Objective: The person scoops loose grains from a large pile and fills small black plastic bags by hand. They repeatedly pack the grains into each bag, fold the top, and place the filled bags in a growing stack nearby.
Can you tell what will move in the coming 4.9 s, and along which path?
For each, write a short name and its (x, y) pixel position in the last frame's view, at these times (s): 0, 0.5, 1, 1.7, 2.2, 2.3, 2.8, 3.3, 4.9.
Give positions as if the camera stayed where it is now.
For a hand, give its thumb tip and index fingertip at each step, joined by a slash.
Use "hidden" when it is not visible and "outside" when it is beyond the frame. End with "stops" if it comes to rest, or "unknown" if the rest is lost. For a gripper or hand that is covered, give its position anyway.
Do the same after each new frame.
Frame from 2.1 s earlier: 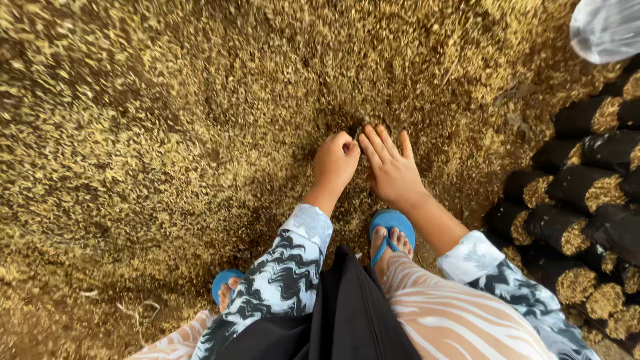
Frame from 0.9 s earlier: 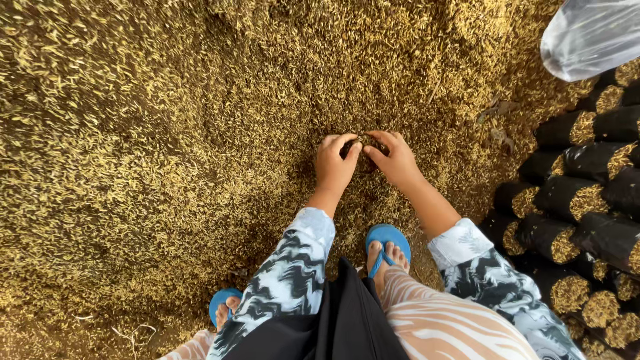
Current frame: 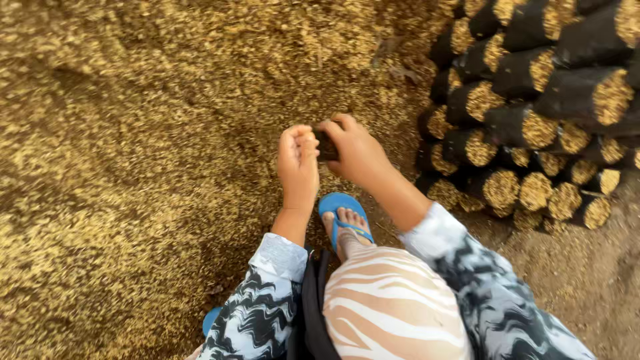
small black bag filled with grain: (327, 144) (567, 204) (507, 205) (508, 190) (518, 192) (518, 191) (521, 191) (520, 190) hidden
translucent white carrier bag: outside outside outside outside outside outside outside outside (417, 24)
left hand: (308, 138)/(308, 132) (391, 140)/(395, 139) (409, 165)/(409, 162) (450, 202)/(442, 173) (457, 203)/(444, 173) (456, 202)/(443, 171) (458, 203)/(447, 173) (458, 204)/(447, 172) (336, 110)/(332, 93)
right hand: (331, 167)/(322, 129) (520, 215)/(539, 174) (459, 214)/(468, 175) (555, 217)/(603, 191) (568, 215)/(619, 187) (553, 212)/(600, 187) (535, 207)/(581, 176) (492, 210)/(526, 172) outside

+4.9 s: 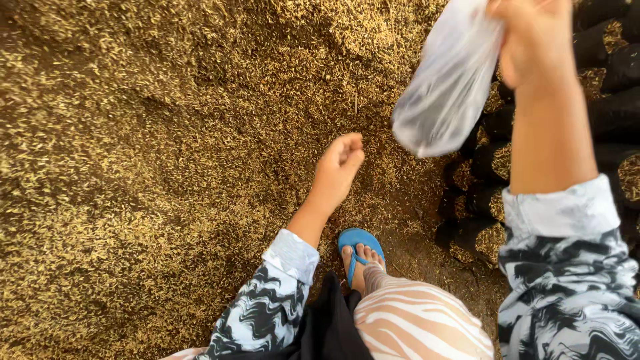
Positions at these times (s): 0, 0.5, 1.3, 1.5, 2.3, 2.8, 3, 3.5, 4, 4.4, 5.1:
translucent white carrier bag: (447, 85) (354, 164) (363, 166) (347, 170) (342, 172) (345, 172) (346, 171) (352, 175) (343, 174) (336, 161) (419, 88)
bundle of flat black bags: hidden hidden hidden (283, 196) (283, 196) (324, 187) (331, 186) (405, 167) (379, 225) (368, 165) (477, 91)
left hand: (362, 154)/(361, 139) (344, 164)/(343, 160) (323, 155)/(318, 151) (309, 173)/(313, 180) (337, 205)/(336, 176) (336, 206)/(333, 174) (337, 203)/(332, 171) (334, 202)/(327, 166) (340, 189)/(354, 171) (277, 147)/(321, 146) (262, 164)/(294, 161)
right hand: (495, 11)/(495, 4) (391, 146)/(387, 141) (354, 187)/(342, 178) (362, 194)/(355, 185) (375, 188)/(371, 176) (359, 182)/(354, 172) (368, 183)/(357, 172) (439, 164)/(442, 154) (394, 206)/(384, 188) (383, 138)/(372, 125) unknown

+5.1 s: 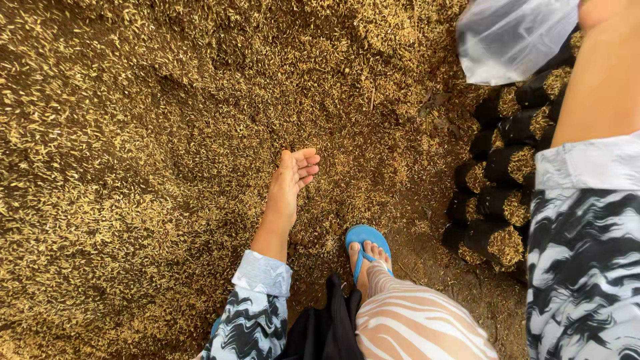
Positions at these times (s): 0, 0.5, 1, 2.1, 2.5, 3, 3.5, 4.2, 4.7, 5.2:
translucent white carrier bag: (453, 81) (518, 31) stops
bundle of flat black bags: (519, 88) (557, 62) (386, 167) (392, 166) stops
small black plastic bag: hidden hidden hidden (364, 169) (329, 181) (303, 182) (265, 183) (252, 224) (261, 224) (267, 216)
left hand: (283, 152)/(314, 151) (286, 162)/(310, 162) (311, 184)/(328, 187) (358, 177)/(355, 177) (334, 186)/(332, 188) (287, 190)/(285, 190) (256, 196)/(264, 205) (255, 239)/(244, 228) (239, 242)/(233, 244) (248, 231)/(240, 226)

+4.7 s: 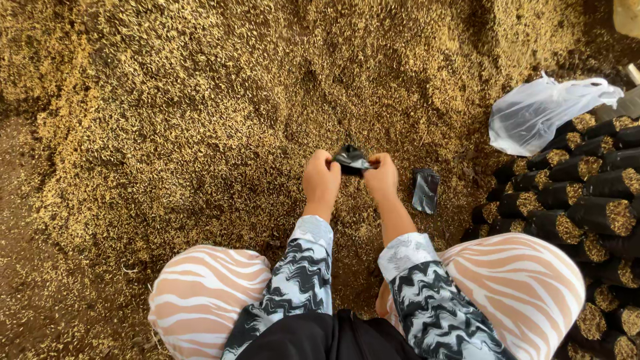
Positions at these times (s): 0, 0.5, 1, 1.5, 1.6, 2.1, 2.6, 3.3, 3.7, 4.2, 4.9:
small black plastic bag: (350, 159) (348, 164) (359, 167) (348, 171) (343, 165) (347, 161) (363, 163) (356, 165) (354, 162) (366, 164) (350, 149)
left hand: (335, 163)/(330, 163) (334, 167)/(331, 161) (356, 159)/(348, 160) (329, 162)/(330, 163) (322, 159)/(323, 161) (331, 155)/(330, 158) (347, 157)/(346, 151) (350, 147)/(342, 153) (342, 151)/(340, 151) (361, 161)/(353, 152) (364, 169)/(359, 158)
right hand: (364, 168)/(370, 158) (366, 171)/(368, 162) (365, 165)/(370, 159) (361, 170)/(356, 163) (365, 162)/(364, 162) (359, 148)/(364, 157) (363, 145)/(365, 159) (341, 179)/(341, 169) (347, 175)/(350, 170) (390, 149)/(367, 155) (376, 147)/(365, 152)

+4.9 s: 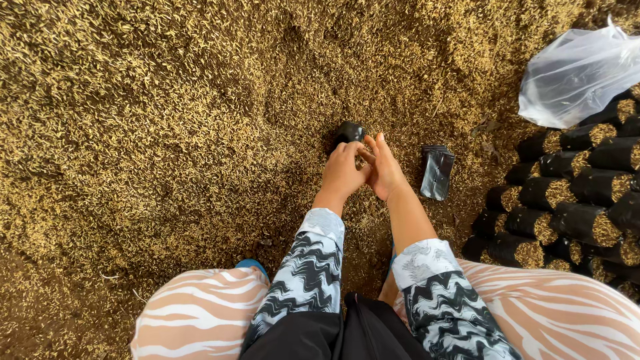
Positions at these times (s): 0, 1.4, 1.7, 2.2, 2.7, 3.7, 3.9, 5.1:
small black plastic bag: (349, 138) (352, 93) (360, 94) (371, 107) (390, 111) (398, 112) (395, 110) (400, 103)
left hand: (367, 167)/(360, 151) (330, 118)/(331, 108) (328, 125)/(329, 117) (335, 140)/(335, 132) (354, 140)/(352, 134) (364, 137)/(366, 131) (365, 143)/(354, 128) (372, 147)/(357, 132)
right hand: (382, 136)/(368, 138) (364, 184)/(352, 166) (355, 174)/(348, 166) (359, 138)/(360, 118) (386, 140)/(385, 128) (386, 140)/(389, 134) (398, 132)/(394, 131) (414, 103)/(412, 82)

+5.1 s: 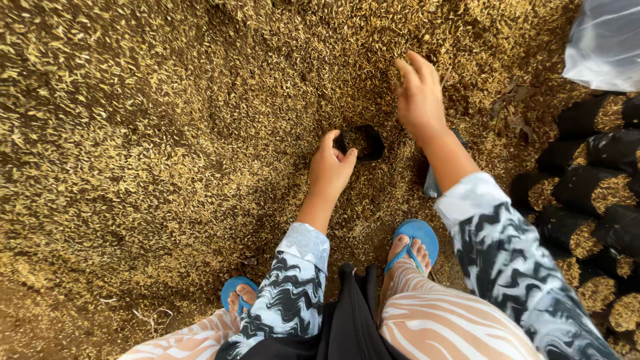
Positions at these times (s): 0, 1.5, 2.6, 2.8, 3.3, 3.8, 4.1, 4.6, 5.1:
small black plastic bag: (360, 143) (347, 148) (298, 148) (298, 148) (298, 148) (298, 148) (298, 148) (330, 148) (349, 155)
left hand: (355, 152)/(336, 132) (353, 157)/(345, 166) (344, 181)/(338, 180) (342, 180)/(338, 182) (340, 173)/(337, 174) (344, 173)/(340, 174) (345, 174)/(342, 172) (357, 158)/(347, 175) (356, 152)/(340, 159)
right hand: (409, 85)/(404, 55) (371, 137)/(380, 127) (314, 102)/(308, 90) (283, 66)/(274, 43) (283, 80)/(273, 48) (286, 129)/(274, 107) (327, 103)/(320, 87) (401, 85)/(397, 87) (378, 131)/(376, 124)

